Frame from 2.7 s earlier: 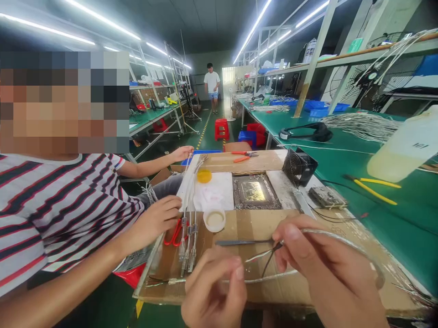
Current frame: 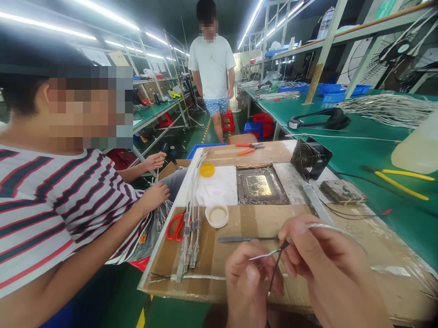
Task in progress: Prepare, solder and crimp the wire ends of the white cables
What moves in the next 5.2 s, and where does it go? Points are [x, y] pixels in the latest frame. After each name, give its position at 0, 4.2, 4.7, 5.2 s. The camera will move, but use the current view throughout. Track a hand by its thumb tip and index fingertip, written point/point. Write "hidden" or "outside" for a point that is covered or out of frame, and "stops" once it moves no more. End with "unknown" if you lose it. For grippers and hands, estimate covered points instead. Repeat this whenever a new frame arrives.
white cable with stripped wire ends: [328, 228] [291, 170] [290, 172] [289, 173]
right hand: [287, 228]/[285, 250] [251, 166]/[257, 172] [250, 167]/[256, 173] [246, 170]/[256, 173]

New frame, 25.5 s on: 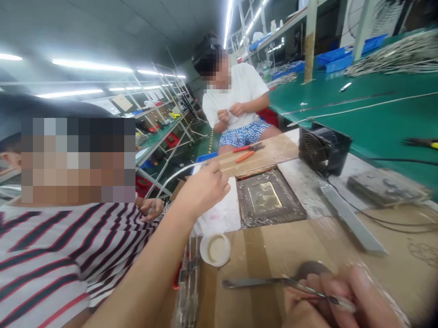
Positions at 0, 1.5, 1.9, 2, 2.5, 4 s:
white cable with stripped wire ends: [346, 306] outside outside outside outside outside
left hand: [224, 181]/[217, 189] [252, 182]/[247, 192] [226, 178]/[216, 192] [215, 178]/[203, 189] [161, 163]/[154, 170] unknown

